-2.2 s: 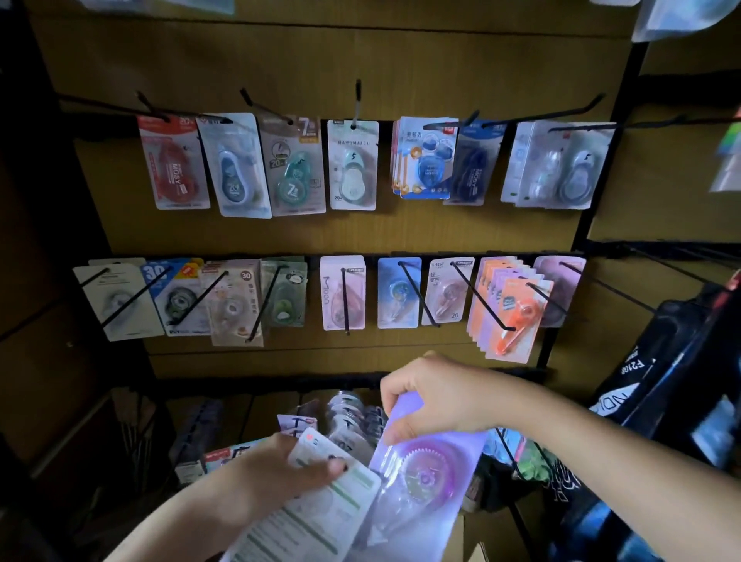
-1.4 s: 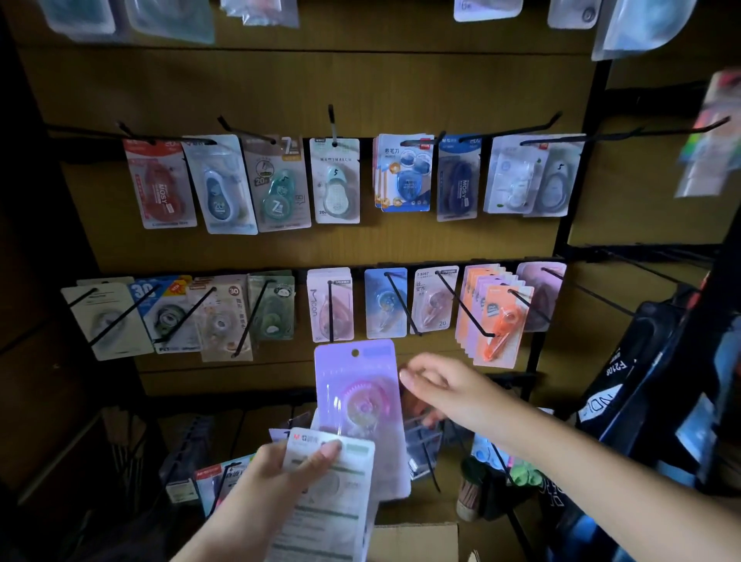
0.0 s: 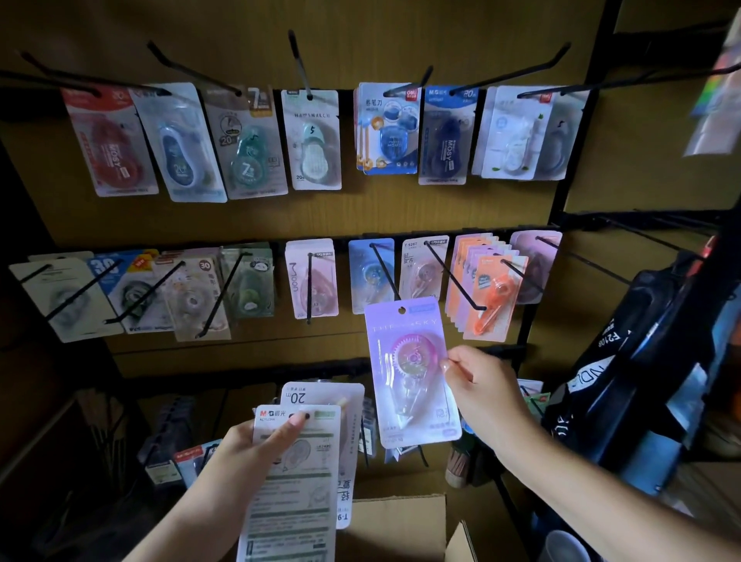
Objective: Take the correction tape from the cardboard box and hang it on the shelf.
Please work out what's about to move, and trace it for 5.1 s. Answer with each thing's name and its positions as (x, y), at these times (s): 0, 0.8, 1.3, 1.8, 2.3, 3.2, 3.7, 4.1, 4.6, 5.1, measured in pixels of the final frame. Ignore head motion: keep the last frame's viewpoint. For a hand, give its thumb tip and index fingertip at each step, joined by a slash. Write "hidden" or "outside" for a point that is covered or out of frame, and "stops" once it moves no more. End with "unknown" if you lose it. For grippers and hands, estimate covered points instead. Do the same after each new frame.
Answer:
purple correction tape pack: (412, 372) (376, 283) stops
beige correction tape on white card: (345, 435) (328, 368) (363, 410) (380, 418) outside (318, 416) (332, 424) (352, 430) (476, 376) (486, 373)
green panda correction tape pack: (292, 487) (286, 406) (308, 464) (285, 502) outside outside outside outside (360, 495) (383, 488)
left hand: (311, 415)/(321, 434) (296, 345)/(309, 365) (311, 393)/(330, 399) (279, 406)/(302, 424) (331, 509)/(320, 492) (267, 452)/(299, 445) (284, 461)/(313, 451) (313, 470)/(328, 457) (363, 418)/(363, 433) (389, 420)/(391, 427)
right hand: (446, 357)/(447, 378) (403, 273)/(402, 275) (362, 403)/(361, 413) (397, 381)/(379, 397) (358, 519)/(394, 531) (363, 415)/(352, 427) (375, 418)/(356, 428) (389, 415)/(372, 431) (510, 376)/(501, 391) (522, 364)/(520, 385)

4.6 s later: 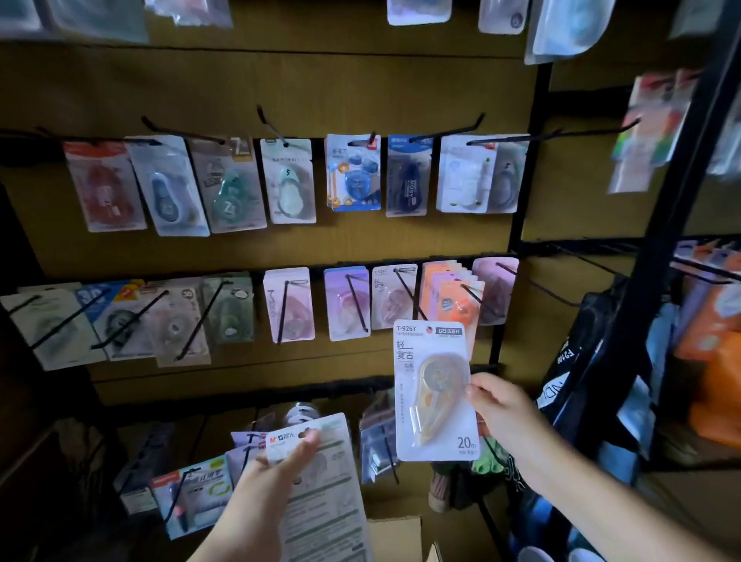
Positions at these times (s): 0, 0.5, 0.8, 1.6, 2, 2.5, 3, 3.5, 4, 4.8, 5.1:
beige correction tape on white card: (435, 390) (444, 389) (433, 373) (401, 301) (396, 297) stops
green panda correction tape pack: (321, 498) (349, 492) (350, 490) (316, 424) (338, 453) (359, 493) (379, 462) (330, 478) (164, 422) (148, 418) (169, 408)
left hand: (326, 428)/(327, 443) (351, 431)/(354, 438) (359, 437)/(358, 446) (323, 395)/(323, 401) (340, 393)/(349, 401) (346, 409)/(350, 392) (370, 505)/(378, 503) (294, 420)/(288, 411) (123, 440)/(170, 424) (142, 456)/(153, 456) (151, 447)/(160, 429)
right hand: (464, 390)/(456, 404) (476, 379)/(475, 398) (468, 370)/(469, 385) (429, 310)/(429, 313) (389, 382)/(376, 386) (334, 488)/(335, 423) (390, 436)/(370, 415) (382, 484)/(371, 477) (150, 452)/(163, 445) (168, 423)/(174, 399) (200, 408)/(202, 398)

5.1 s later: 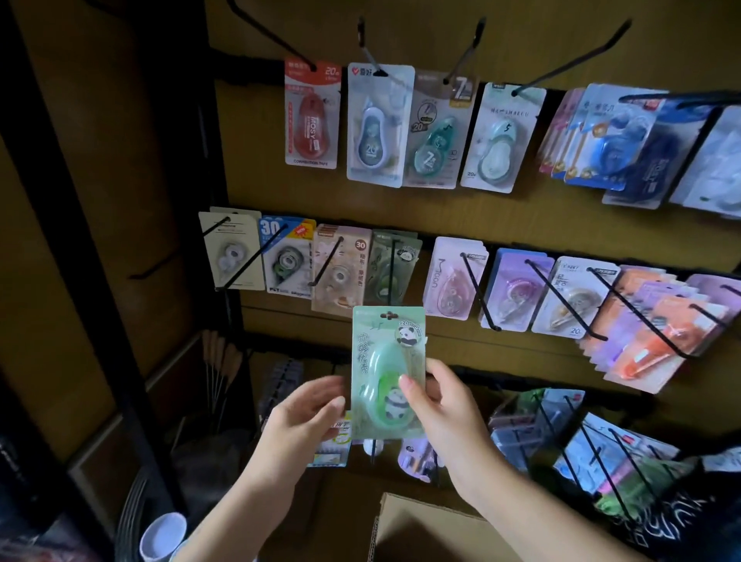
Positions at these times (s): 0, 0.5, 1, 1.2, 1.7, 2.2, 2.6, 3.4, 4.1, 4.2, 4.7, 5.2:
green panda correction tape pack: (388, 372) (391, 288) (378, 275) stops
left hand: (341, 400)/(349, 384) (358, 321)/(356, 291) (372, 382)/(370, 353) (413, 413)/(416, 387) outside/(454, 558) outside outside outside outside outside outside outside
right hand: (397, 375)/(396, 365) (397, 279)/(408, 280) (432, 370)/(422, 370) (475, 413)/(458, 409) outside outside outside outside outside outside outside outside

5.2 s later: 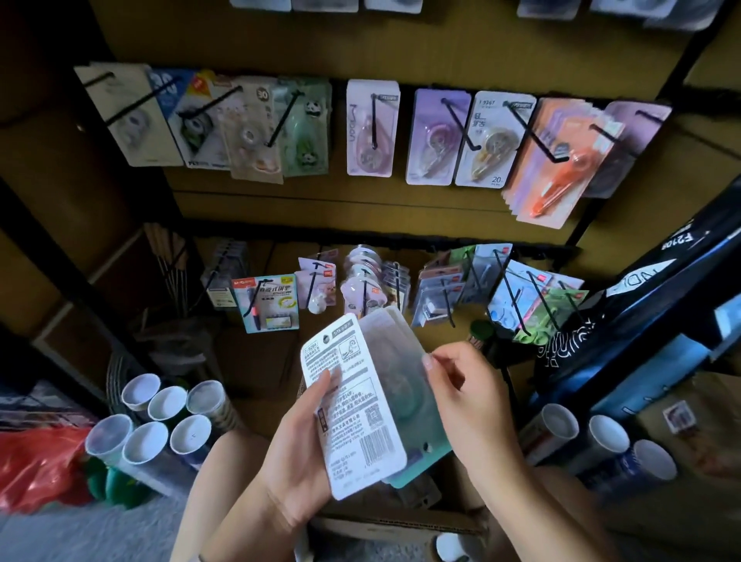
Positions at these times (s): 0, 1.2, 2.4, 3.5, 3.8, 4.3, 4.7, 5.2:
teal correction tape pack: (404, 394) (488, 263) (463, 234) (467, 233) (488, 206) (479, 199) (452, 147) (441, 139)
pink correction tape on white card: (353, 407) (374, 285) (370, 260) (363, 302) (367, 305) (370, 280) (375, 255) (388, 255)
blue correction tape on white card: hidden (418, 273) (371, 182) (402, 255) (407, 264) (405, 242) (414, 212) (420, 207)
left hand: (345, 391)/(372, 374) (380, 255)/(381, 242) (375, 207)/(391, 229) (358, 259)/(382, 274) (364, 262)/(386, 277) (371, 244)/(389, 253) (376, 224)/(398, 227) (380, 243)/(391, 185)
right hand: (424, 355)/(425, 360) (504, 217)/(508, 178) (504, 264)/(501, 267) (495, 265)/(496, 274) (510, 244)/(504, 243) (502, 227)/(494, 227) (466, 173)/(468, 172) (463, 225)/(455, 226)

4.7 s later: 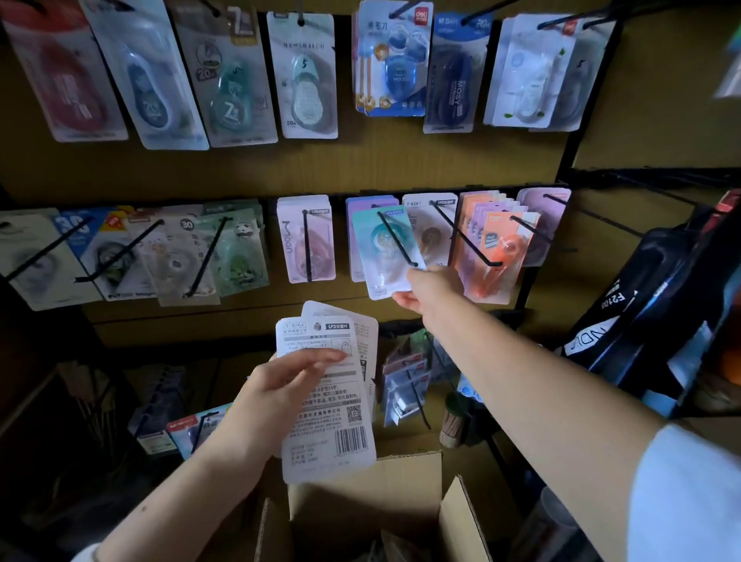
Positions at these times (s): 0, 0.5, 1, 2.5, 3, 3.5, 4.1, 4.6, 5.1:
teal correction tape pack: (388, 251) (375, 243) stops
pink correction tape on white card: (324, 400) (340, 398) (383, 402) (445, 480) (420, 373) (346, 409) (225, 413) (314, 348) (500, 318)
blue correction tape on white card: (360, 342) (366, 336) (323, 341) (398, 388) (368, 449) (291, 436) (160, 416) (232, 392) (376, 426)
left hand: (320, 362)/(345, 362) (329, 383)/(330, 319) (356, 368)/(303, 303) (431, 440)/(425, 462) (363, 389)/(382, 408) (294, 388)/(328, 397) (177, 389)/(233, 392) (239, 373)/(260, 378) (383, 408)/(395, 408)
right hand: (407, 275)/(409, 272) (415, 330)/(406, 333) (389, 378)/(378, 363) (449, 378)/(451, 391) (450, 368)/(452, 365) (390, 432)/(369, 423) (283, 437)/(269, 458) (355, 384)/(330, 392) (516, 357)/(505, 373)

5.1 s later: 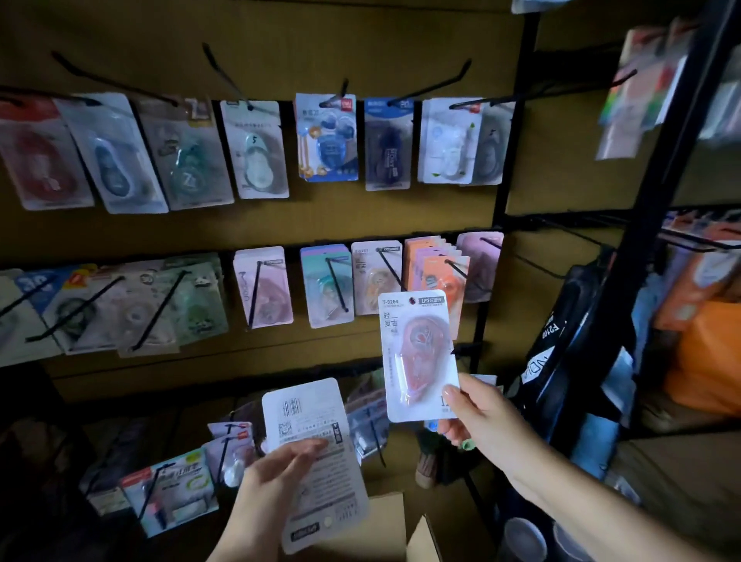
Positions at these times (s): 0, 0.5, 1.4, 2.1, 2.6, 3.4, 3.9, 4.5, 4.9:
pink correction tape on white card: (418, 356) (423, 340) (377, 277) (377, 277) (377, 277) (377, 277) (377, 277) hidden hidden
blue correction tape on white card: (315, 463) (335, 453) (327, 433) (337, 447) (334, 438) (437, 367) (440, 365) (386, 282) (383, 275)
left hand: (322, 446)/(333, 445) (339, 435)/(352, 437) (308, 432)/(299, 377) (297, 438)/(315, 436) (304, 446)/(308, 445) (339, 412)/(350, 371) (342, 406)/(331, 365) (319, 385)/(324, 337) (315, 401)/(314, 359)
right hand: (443, 390)/(433, 406) (447, 363)/(438, 373) (365, 389)/(354, 393) (366, 421)/(353, 411) (365, 432)/(376, 458) (465, 360)/(467, 384) (473, 354)/(479, 377) (413, 278)/(410, 291) (400, 363)/(394, 351)

